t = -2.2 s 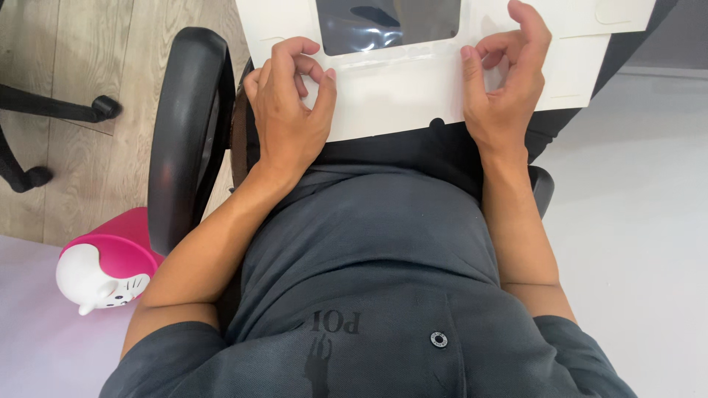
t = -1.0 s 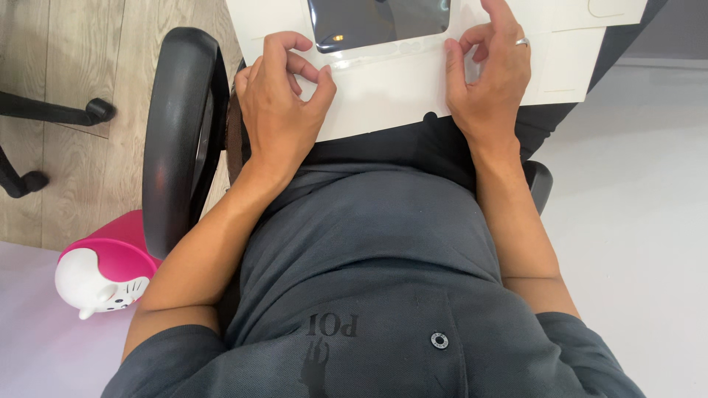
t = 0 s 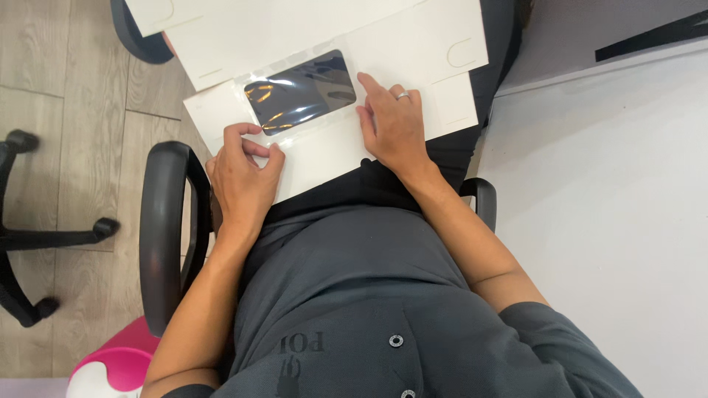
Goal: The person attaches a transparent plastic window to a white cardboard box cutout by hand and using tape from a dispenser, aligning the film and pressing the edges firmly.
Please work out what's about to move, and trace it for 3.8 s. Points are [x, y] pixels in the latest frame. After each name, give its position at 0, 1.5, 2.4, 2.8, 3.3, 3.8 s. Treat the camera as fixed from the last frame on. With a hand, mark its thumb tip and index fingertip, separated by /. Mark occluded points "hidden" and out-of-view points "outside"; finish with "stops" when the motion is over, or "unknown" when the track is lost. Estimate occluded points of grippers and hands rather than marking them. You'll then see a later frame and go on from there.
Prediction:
white cardboard box cutout with clear window: [326, 61] [324, 88] [319, 62] [311, 42] [300, 26] [302, 24]
left hand: [273, 151]/[259, 136] [265, 157]/[258, 137] [263, 155]/[257, 137] [263, 153]/[262, 140] [263, 150]/[266, 146] [262, 151]/[268, 150]
right hand: [363, 106]/[360, 78] [291, 185]/[278, 155] [362, 131]/[363, 111] [324, 153]/[319, 127] [384, 115]/[388, 107] [441, 114]/[422, 112]

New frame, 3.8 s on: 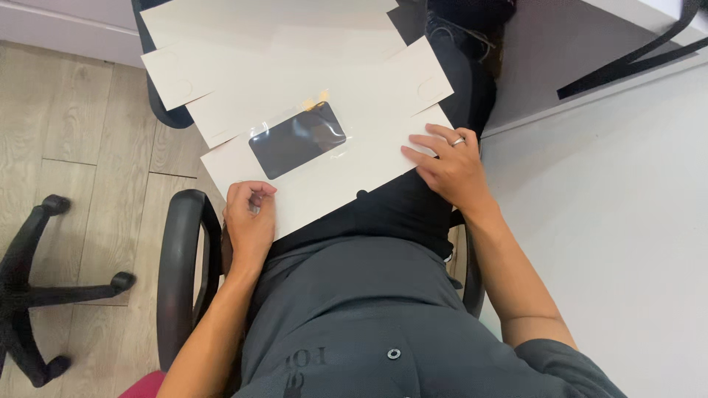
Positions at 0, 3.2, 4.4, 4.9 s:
white cardboard box cutout with clear window: [299, 94] [335, 104] stops
left hand: [268, 197]/[273, 195] [248, 199]/[262, 205] [249, 210]/[267, 208] [247, 210]/[265, 208]

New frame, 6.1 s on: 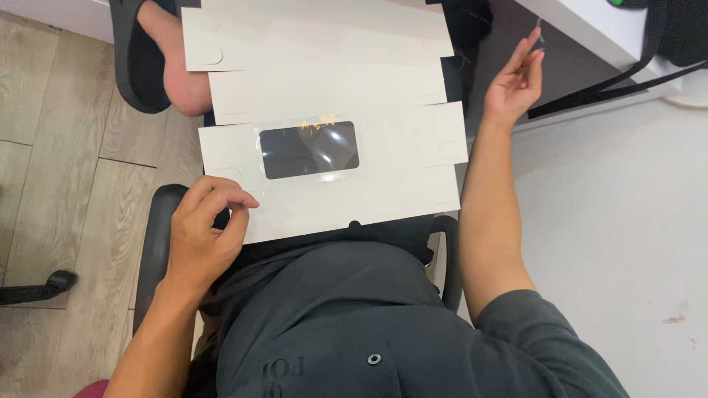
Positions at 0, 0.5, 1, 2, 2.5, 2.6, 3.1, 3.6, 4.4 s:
white cardboard box cutout with clear window: [324, 105] [338, 110] stops
strip of clear tape: [539, 30] [373, 150] [307, 208] [303, 189] [303, 186] [302, 186] [303, 183] [308, 183] [307, 176]
left hand: [235, 205]/[253, 207] [274, 201]/[266, 179] [299, 215]/[298, 195] [277, 202]/[275, 188] [274, 198]/[273, 186] [275, 199]/[272, 186] [274, 198]/[273, 186] [265, 192]/[268, 183] [260, 188]/[265, 186]
right hand: [541, 57]/[537, 48] [393, 150]/[425, 163] [319, 214]/[363, 216] [338, 206]/[361, 214] [335, 199]/[357, 209] [335, 198]/[356, 208] [339, 197]/[361, 202] [348, 180]/[344, 185] [348, 164]/[340, 155]

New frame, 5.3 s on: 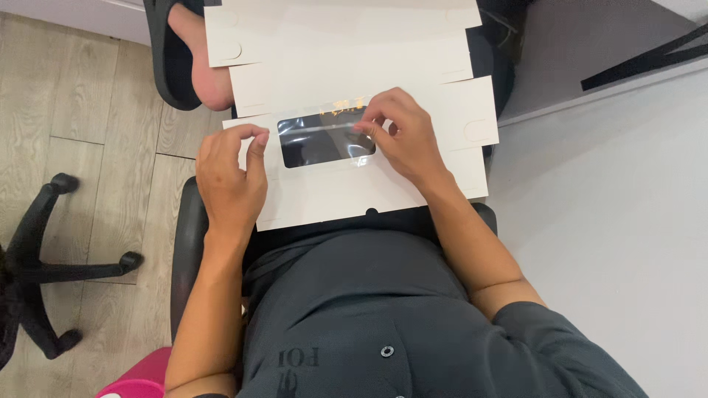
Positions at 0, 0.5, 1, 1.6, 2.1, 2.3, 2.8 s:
strip of clear tape: [313, 128] [325, 119] [327, 118] [332, 118] [331, 112] [328, 112] [320, 97]
left hand: [262, 132]/[263, 136] [282, 114]/[279, 119] [282, 126]/[282, 129] [289, 131]/[288, 129] [288, 121]/[285, 109] [282, 122]/[285, 124] [267, 101]/[270, 106]
right hand: [352, 122]/[362, 124] [365, 116]/[371, 119] [369, 114]/[371, 112] [373, 116]/[375, 114] [377, 111]/[378, 108] [374, 110]/[380, 110] [371, 89]/[375, 90]

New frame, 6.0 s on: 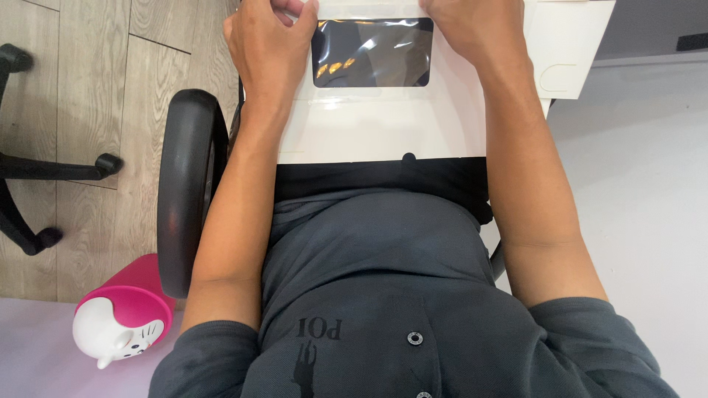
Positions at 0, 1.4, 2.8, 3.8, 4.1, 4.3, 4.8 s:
white cardboard box cutout with clear window: [409, 39] outside outside outside outside outside outside
left hand: outside/[293, 5] [312, 3]/outside [301, 11]/outside [297, 8]/outside stops
right hand: [450, 9]/outside [351, 27]/outside [328, 46]/[329, 10] [397, 45]/[399, 9] [319, 46]/[318, 8] [352, 33]/outside [381, 30]/outside

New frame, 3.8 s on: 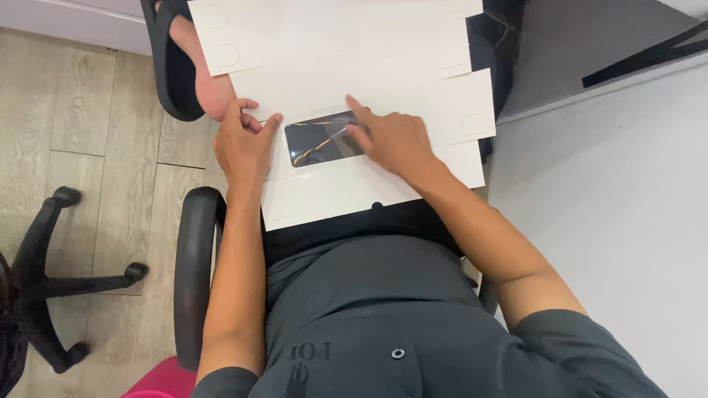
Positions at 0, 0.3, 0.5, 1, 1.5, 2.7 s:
left hand: [278, 119]/[257, 109] [277, 120]/[256, 110] [276, 120]/[257, 111] [275, 119]/[255, 109] [277, 120]/[258, 111] [203, 87]/[165, 69]
right hand: [351, 128]/[349, 105] [296, 140]/[293, 116] [319, 127]/[319, 104] [338, 120]/[338, 97] [317, 132]/[314, 113] [455, 71]/[463, 50]

